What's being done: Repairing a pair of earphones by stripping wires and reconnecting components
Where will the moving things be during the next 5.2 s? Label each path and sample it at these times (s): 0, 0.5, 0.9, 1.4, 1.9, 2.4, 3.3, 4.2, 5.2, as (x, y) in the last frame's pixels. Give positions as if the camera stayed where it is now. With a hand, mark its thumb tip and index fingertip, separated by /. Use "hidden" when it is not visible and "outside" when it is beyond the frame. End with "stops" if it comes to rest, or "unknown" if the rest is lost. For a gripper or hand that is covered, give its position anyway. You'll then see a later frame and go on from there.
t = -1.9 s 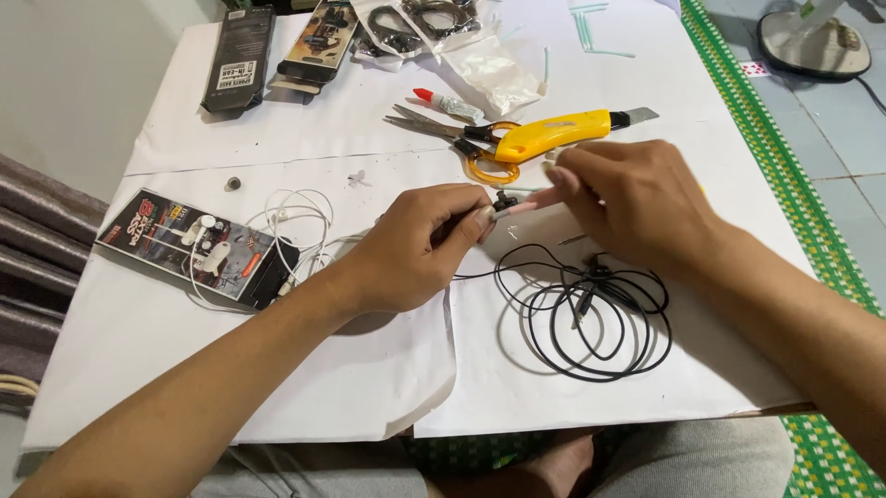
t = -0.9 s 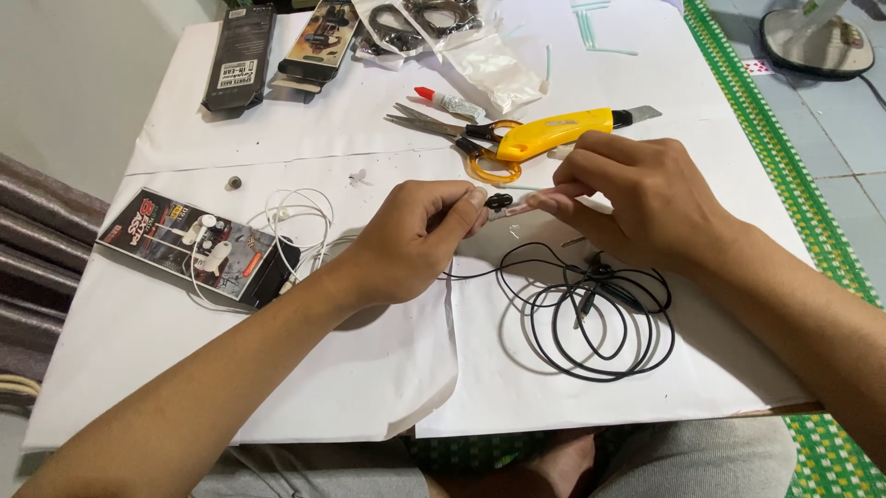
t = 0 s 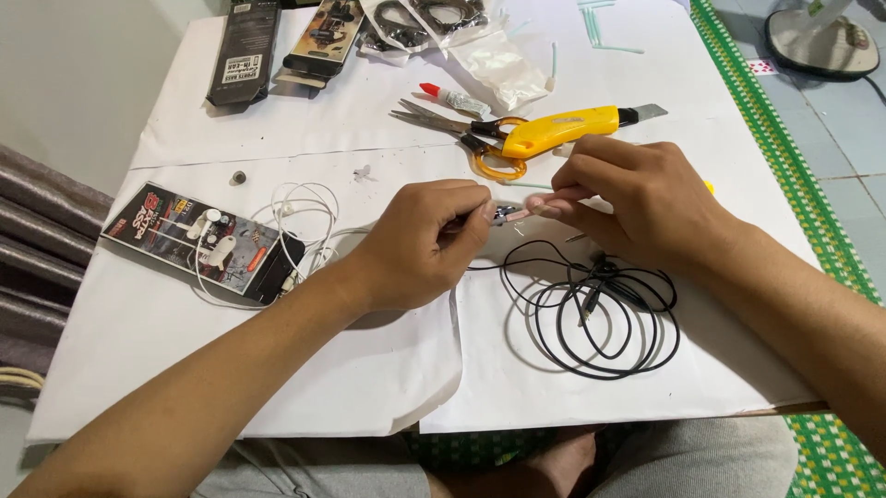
black wired earphones: (588, 299) (588, 301) (587, 300) (583, 304) (579, 301) (578, 281) stops
pink tweezers: (551, 202) (550, 212) (551, 213) (545, 218) (567, 203) (646, 149) (747, 89) (775, 33) (728, 88)
large cardboard box covered with white paper: (443, 188) (443, 188) (443, 188) (443, 188) (443, 188) (443, 188) (443, 187) (434, 123) (438, 165)
left hand: (487, 216)/(466, 241) (492, 219)/(468, 246) (490, 225)/(470, 246) (495, 218)/(467, 257) (500, 238)/(482, 252) (355, 211)/(326, 175) (97, 175)/(135, 218) (94, 67)/(118, 135) (165, 190)/(122, 221)
right hand: (540, 210)/(569, 198) (538, 222)/(556, 211) (536, 221)/(562, 215) (533, 220)/(554, 215) (571, 200)/(598, 210) (629, 156)/(675, 169) (667, 138)/(720, 166) (688, 92)/(747, 122) (661, 137)/(719, 149)

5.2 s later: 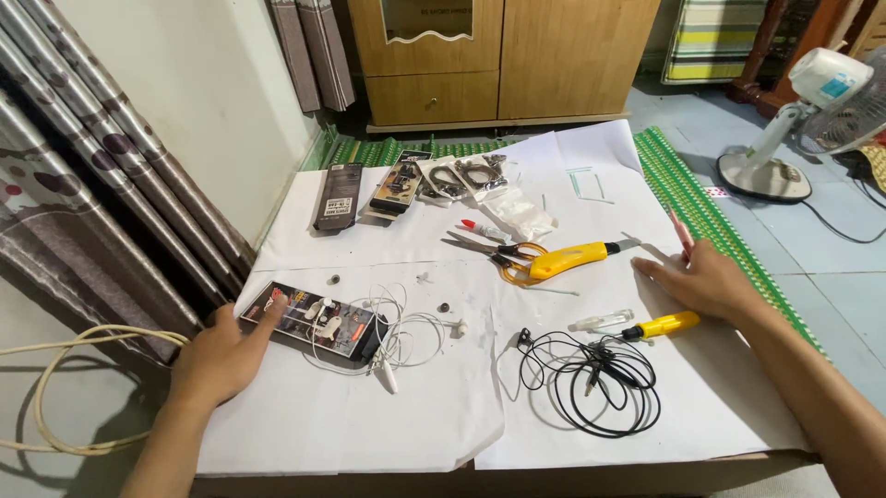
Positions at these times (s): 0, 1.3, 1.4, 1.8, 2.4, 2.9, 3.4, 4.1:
black wired earphones: (595, 376) (573, 369) (573, 369) (575, 365) (558, 366) (564, 360) stops
pink tweezers: (682, 234) (552, 255) (553, 256) (552, 265) (552, 270) (547, 270) (555, 266) (543, 302)
large cardboard box covered with white paper: (478, 288) (463, 277) stops
left hand: (278, 303)/(232, 324) (519, 321)/(516, 306) (516, 312)/(516, 300) (511, 300)/(511, 290) (493, 266)/(499, 264) (498, 271)/(501, 257) (488, 262)/(499, 257) (492, 273)/(499, 256)
right hand: (640, 266)/(686, 275) (531, 250)/(555, 274) (529, 251)/(556, 274) (530, 254)/(548, 279) (528, 267)/(560, 288) (531, 266)/(555, 280) (539, 266)/(557, 270) (541, 313)/(553, 298)

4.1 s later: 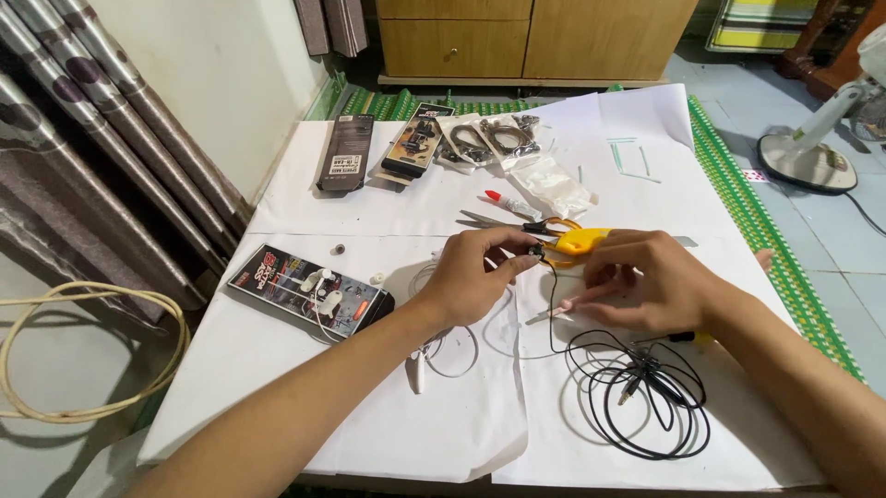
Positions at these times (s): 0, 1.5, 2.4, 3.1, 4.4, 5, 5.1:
pink tweezers: (587, 297) (562, 240) (550, 249) (547, 251) (557, 247) (563, 239) (565, 240)
left hand: (530, 261)/(537, 242) (508, 230)/(519, 240) (523, 247)/(528, 258) (539, 256)/(532, 249) (550, 271)/(538, 259) (551, 310)/(559, 289) (532, 299)/(553, 283)
right hand: (584, 310)/(597, 294) (576, 222)/(569, 265) (553, 244)/(541, 260) (559, 243)/(552, 268) (571, 237)/(568, 276) (577, 225)/(573, 269) (580, 227)/(580, 270)

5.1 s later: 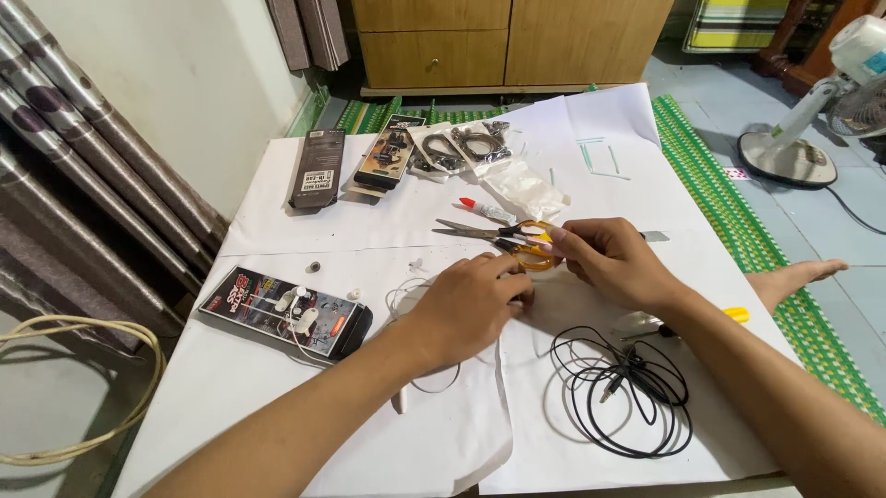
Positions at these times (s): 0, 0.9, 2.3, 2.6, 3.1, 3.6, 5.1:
black wired earphones: (619, 380) (615, 370) (616, 370) (619, 370) (620, 370) (618, 370) (612, 363)
pink tweezers: (540, 243) (546, 264) (559, 261) (563, 263) (561, 261) (566, 262) (546, 260)
left hand: (511, 303)/(531, 287) (493, 248)/(491, 232) (504, 258)/(485, 226) (504, 256)/(482, 231) (500, 258)/(478, 237) (498, 258)/(471, 242) (496, 249)/(482, 234)
right hand: (553, 229)/(556, 272) (540, 278)/(538, 267) (540, 270)/(532, 266) (541, 265)/(536, 266) (541, 262)/(538, 264) (552, 272)/(548, 270) unknown

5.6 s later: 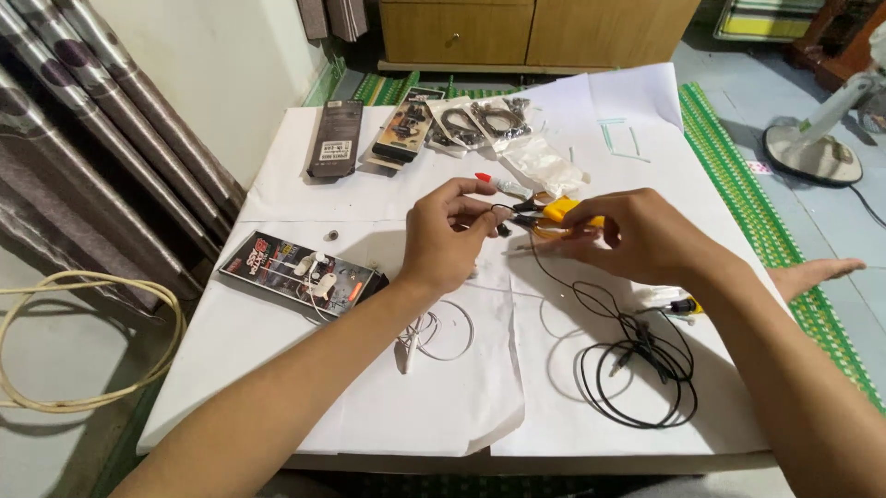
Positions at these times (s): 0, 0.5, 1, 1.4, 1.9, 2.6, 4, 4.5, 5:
pink tweezers: (568, 237) (565, 217) (563, 213) (562, 214) (573, 204) (557, 207) (535, 217) stops
left hand: (504, 216)/(496, 198) (485, 203)/(495, 182) (526, 230)/(503, 180) (539, 247)/(521, 190) (539, 247)/(511, 233) (523, 232)/(521, 238) (516, 227)/(519, 243) stops
right hand: (579, 250)/(571, 231) (567, 227)/(569, 218) (553, 216)/(547, 241) (542, 237)/(537, 241) (550, 218)/(547, 224) (556, 202)/(559, 236) (543, 219)/(547, 240) stops

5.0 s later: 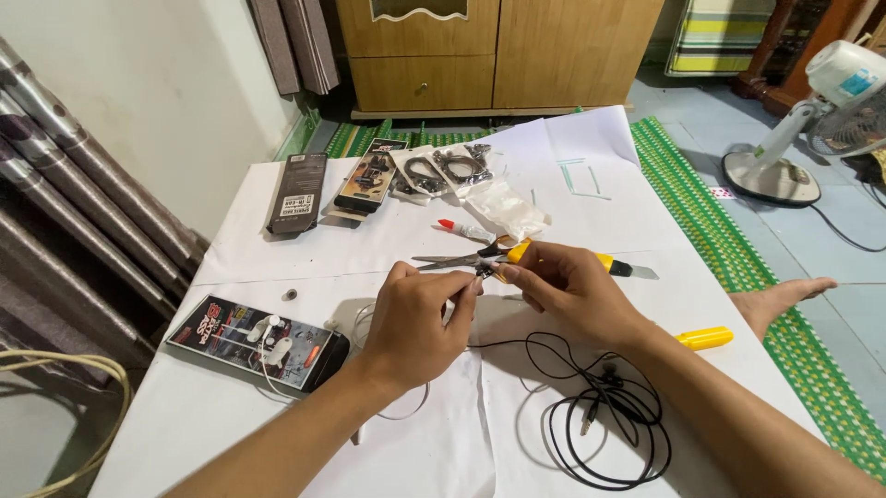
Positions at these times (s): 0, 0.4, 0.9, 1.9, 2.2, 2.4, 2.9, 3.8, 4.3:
pink tweezers: (501, 261) (501, 263) (498, 267) (506, 268) (501, 268) (502, 271) stops

